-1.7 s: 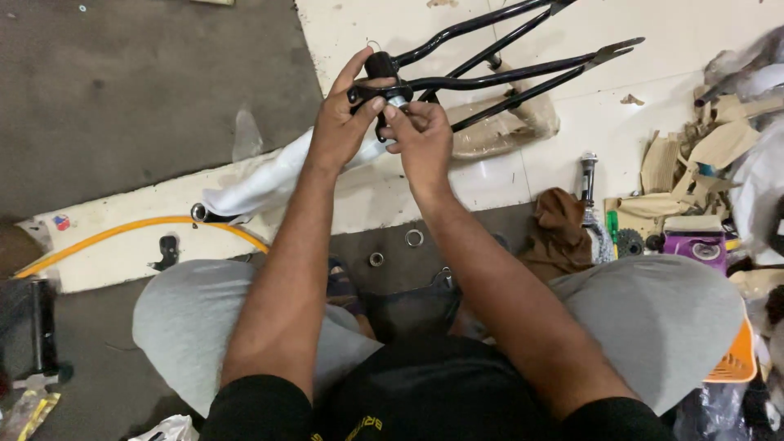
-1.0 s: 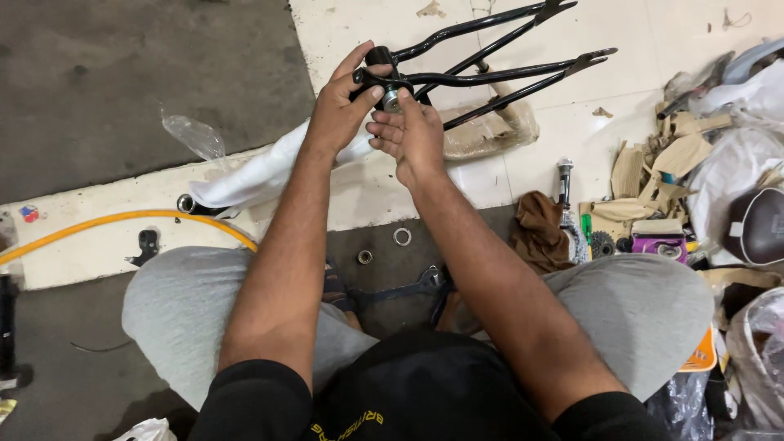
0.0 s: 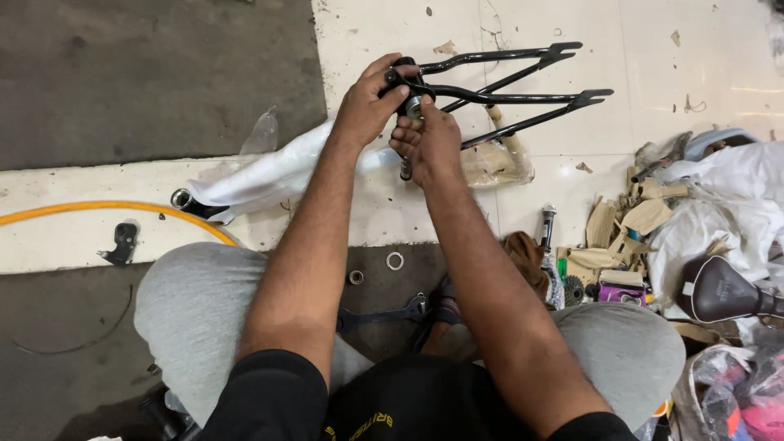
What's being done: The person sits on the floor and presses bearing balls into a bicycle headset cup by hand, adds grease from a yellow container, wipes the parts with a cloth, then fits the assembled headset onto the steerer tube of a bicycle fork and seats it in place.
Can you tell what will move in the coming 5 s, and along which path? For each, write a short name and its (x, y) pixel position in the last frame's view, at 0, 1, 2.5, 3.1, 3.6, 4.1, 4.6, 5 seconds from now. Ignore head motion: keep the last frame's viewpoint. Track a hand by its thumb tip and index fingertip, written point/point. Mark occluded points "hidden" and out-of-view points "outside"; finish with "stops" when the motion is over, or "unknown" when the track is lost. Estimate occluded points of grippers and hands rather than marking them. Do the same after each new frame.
black bicycle frame with white wrapping: (426, 91) (433, 95) (432, 97) (431, 98) (429, 99) (433, 99) (442, 92) (449, 92)
left hand: (404, 91)/(413, 69) (411, 91)/(420, 79) (410, 93)/(418, 82) (409, 92)/(419, 80) (406, 94)/(415, 83) (407, 97)/(417, 85) (411, 93)/(422, 82) (416, 97)/(424, 86)
right hand: (429, 96)/(413, 111) (430, 100)/(424, 112) (412, 105)/(438, 105) (408, 114)/(431, 111) (402, 110)/(424, 121) (411, 107)/(420, 121) (432, 96)/(409, 123) (419, 107)/(421, 123)

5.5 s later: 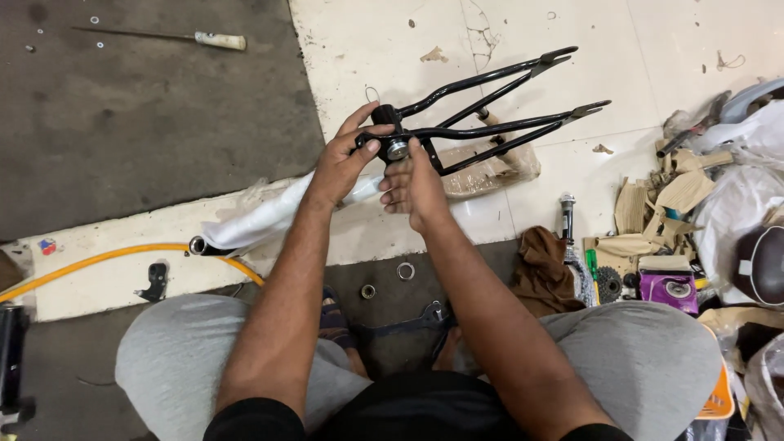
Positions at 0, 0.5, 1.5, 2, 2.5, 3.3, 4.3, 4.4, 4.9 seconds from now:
right hand: (414, 141)/(388, 171) (409, 142)/(385, 167) (385, 152)/(399, 164) (382, 154)/(398, 165) (380, 154)/(402, 164) (389, 146)/(396, 163) (384, 151)/(387, 164) (404, 147)/(385, 165) (401, 145)/(389, 163)

